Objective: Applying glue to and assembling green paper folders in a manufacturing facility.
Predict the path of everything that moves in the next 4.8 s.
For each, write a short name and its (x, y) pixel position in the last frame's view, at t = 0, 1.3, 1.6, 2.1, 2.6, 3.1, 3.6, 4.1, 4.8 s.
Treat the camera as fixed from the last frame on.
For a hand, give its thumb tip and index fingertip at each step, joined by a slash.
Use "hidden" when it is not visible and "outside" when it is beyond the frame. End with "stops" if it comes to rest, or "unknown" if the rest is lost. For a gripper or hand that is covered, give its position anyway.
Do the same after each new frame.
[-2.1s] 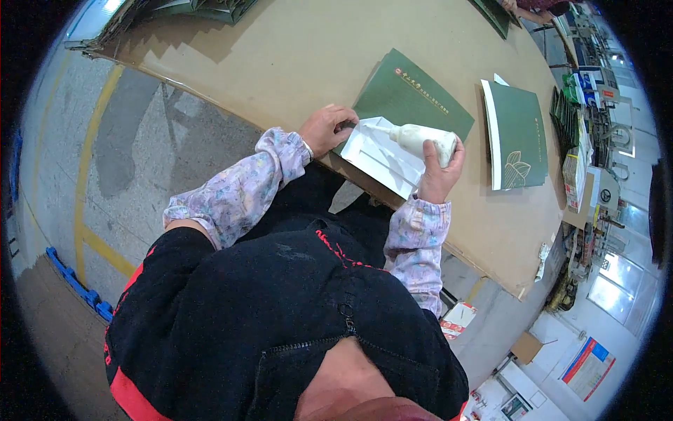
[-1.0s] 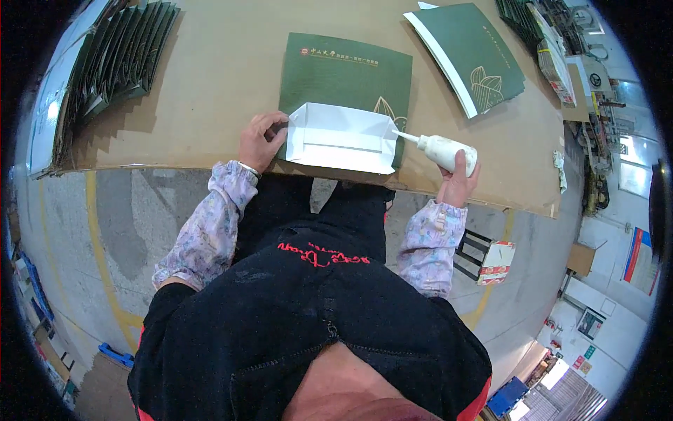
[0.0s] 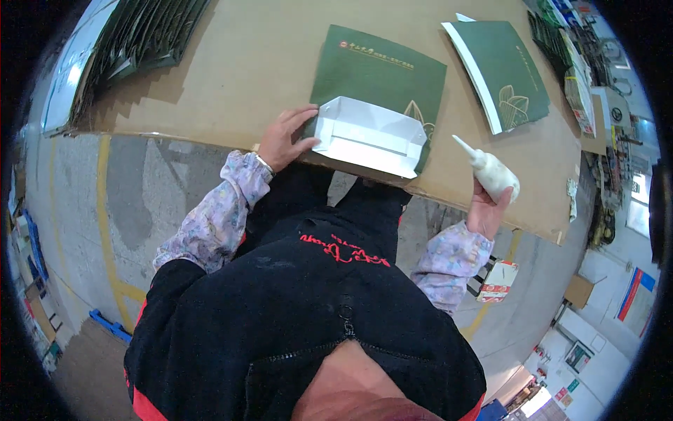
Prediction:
white glue bottle: (493, 176) (373, 140) (376, 143) (381, 153) (387, 155) (382, 152) (390, 161) (411, 171) (445, 187)
left hand: (314, 140)/(315, 112) (316, 164)/(318, 115) unknown
right hand: (510, 188)/(503, 170) (367, 145)/(397, 112) (370, 148)/(399, 117) (377, 157)/(404, 127) (382, 161)/(411, 132) (374, 157)/(401, 128) (382, 167)/(410, 138) (405, 176)/(432, 151) (442, 188)/(467, 172)

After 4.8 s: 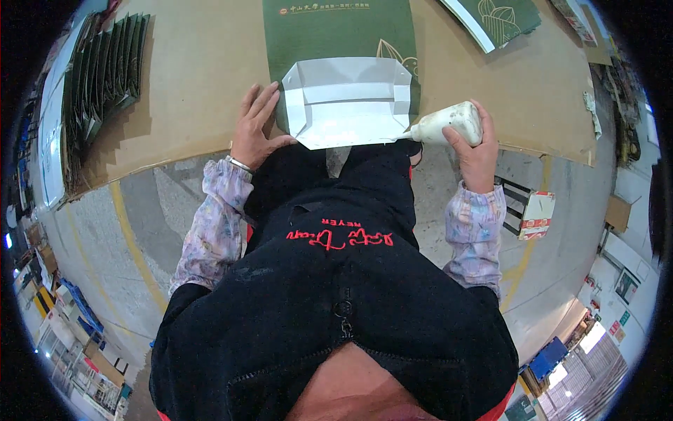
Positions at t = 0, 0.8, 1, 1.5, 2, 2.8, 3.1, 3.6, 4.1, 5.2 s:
white glue bottle: (448, 126) (472, 123) (467, 125) (452, 132) (468, 125) (457, 130) (513, 124) (511, 129) (516, 126) (516, 126)
right hand: (444, 129)/(469, 103) (477, 121)/(493, 112) (475, 122)/(490, 113) (454, 132)/(472, 115) (474, 123)/(490, 114) (460, 130)/(477, 113) (529, 119)/(523, 115) (503, 117)/(523, 106) (469, 96)/(468, 72) (411, 143)/(408, 101)

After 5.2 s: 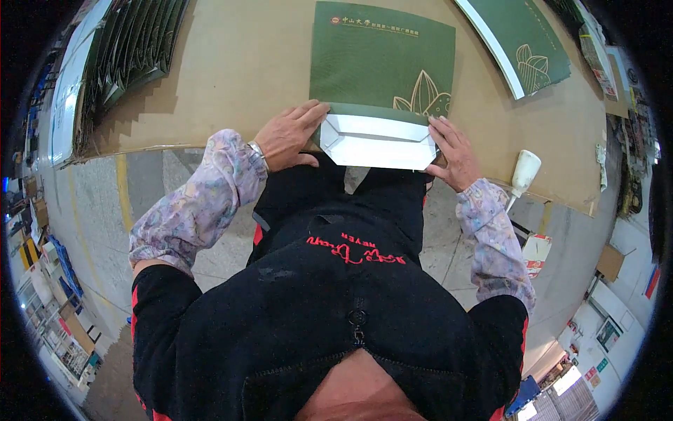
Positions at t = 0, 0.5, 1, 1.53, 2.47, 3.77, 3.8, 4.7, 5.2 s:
green paper bag: (381, 77) (379, 73) (367, 59) (344, 38) (181, 17) (186, 23) stops
green paper bag: (515, 40) (515, 40) (515, 40) (515, 40) (515, 40) (359, 77) (352, 86) (372, 105) (425, 94)
left hand: (313, 162)/(324, 114) (328, 146)/(333, 123) (325, 124)/(313, 89) (299, 92)/(266, 66) (180, 70)/(181, 65) (276, 136)/(256, 93) (291, 146)/(270, 96) (315, 189)/(314, 119) (330, 152)/(304, 68)
right hand: (427, 169)/(431, 128) (430, 149)/(433, 128) (416, 122)/(445, 100) (403, 95)/(431, 84) (203, 34)/(221, 16) (431, 151)/(430, 128) (423, 156)/(423, 134) (333, 43)/(341, 21) outside

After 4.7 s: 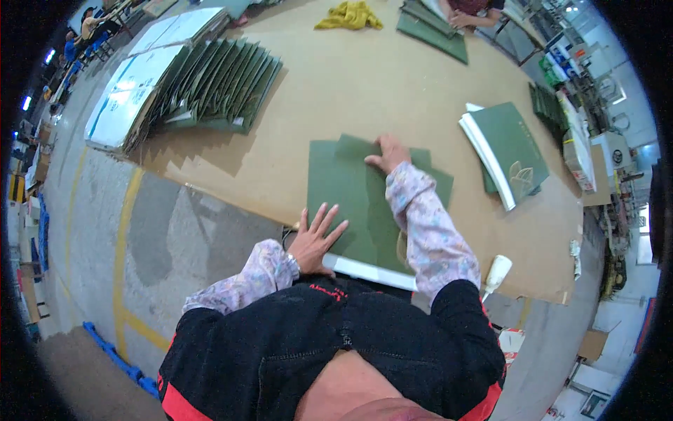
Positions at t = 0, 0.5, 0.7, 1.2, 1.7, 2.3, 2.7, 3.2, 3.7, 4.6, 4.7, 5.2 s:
green paper bag: (384, 216) (426, 213) (432, 232) (412, 222) (427, 218) (402, 209) (389, 212) (393, 219) (426, 229) (418, 240) (422, 235) (394, 220)
left hand: (330, 275)/(343, 220) (352, 250)/(349, 181) (359, 281)/(374, 214) (356, 285)/(359, 212) (359, 269)/(365, 211) (338, 227)/(340, 202) (362, 221)/(351, 185) (370, 214)/(364, 175) (371, 239)/(370, 205) (372, 247)/(376, 218) (384, 250)/(383, 210) (358, 242)/(356, 204)
right hand: (367, 160)/(377, 143) (444, 125)/(452, 128) (434, 141)/(443, 146) (389, 139)/(398, 145) (409, 141)/(420, 145) (376, 119)/(385, 126) (387, 117)/(387, 132) (391, 115)/(381, 127) (376, 172)/(369, 164) (374, 153)/(384, 128) (376, 154)/(388, 130) (435, 221)/(443, 217)

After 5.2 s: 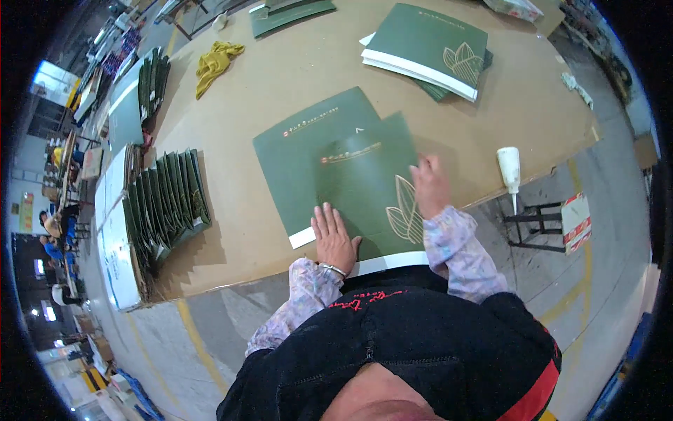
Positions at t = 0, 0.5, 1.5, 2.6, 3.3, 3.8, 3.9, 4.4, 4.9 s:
green paper bag: (373, 198) (357, 183) (361, 197) (367, 197) (365, 194) (367, 194) (364, 187) (361, 176) (354, 170)
left hand: (361, 238)/(334, 209) (348, 232)/(322, 208) (353, 238)/(330, 210) (345, 272)/(337, 239) (330, 263)/(331, 239) (331, 260)/(328, 232) (333, 247)/(316, 219) (333, 229)/(305, 197) (327, 223)/(304, 204)
right hand: (411, 171)/(417, 160) (414, 212)/(419, 193) (376, 126)/(380, 102) (445, 243)/(424, 216) (434, 227)/(424, 210) (433, 222)/(429, 200) (428, 214)/(429, 186) (386, 210)/(381, 178) (391, 177)/(383, 154)

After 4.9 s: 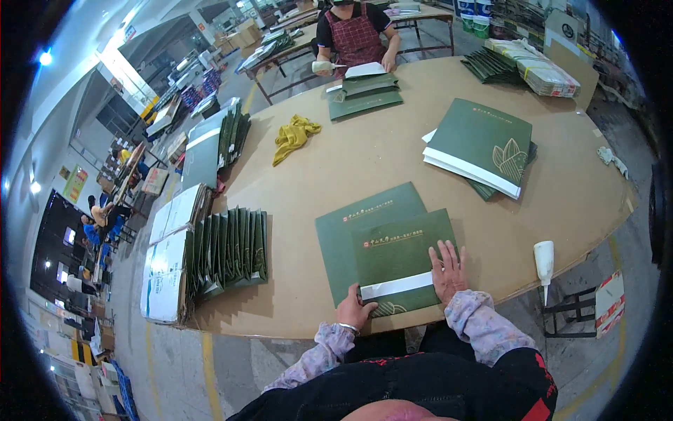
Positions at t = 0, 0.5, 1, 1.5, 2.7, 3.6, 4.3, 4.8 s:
green paper bag: (405, 261) (338, 255) (356, 264) (390, 258) (401, 265) (409, 273) (406, 273) (418, 270)
green paper bag: (363, 223) (398, 232) (409, 227) (482, 155) (476, 160) stops
left hand: (373, 304)/(356, 285) (314, 310)/(309, 301) (324, 309)/(321, 297) (349, 302)/(347, 290) (393, 291)/(378, 270) (411, 304)/(384, 280) (412, 307)/(389, 280) (398, 318)/(390, 285)
right hand: (437, 270)/(432, 249) (422, 257)/(440, 234) (436, 263)/(450, 242) (516, 167)/(535, 150) (429, 261)/(421, 240) (431, 281)/(434, 257) (372, 234)/(373, 219) (369, 239)/(370, 226)

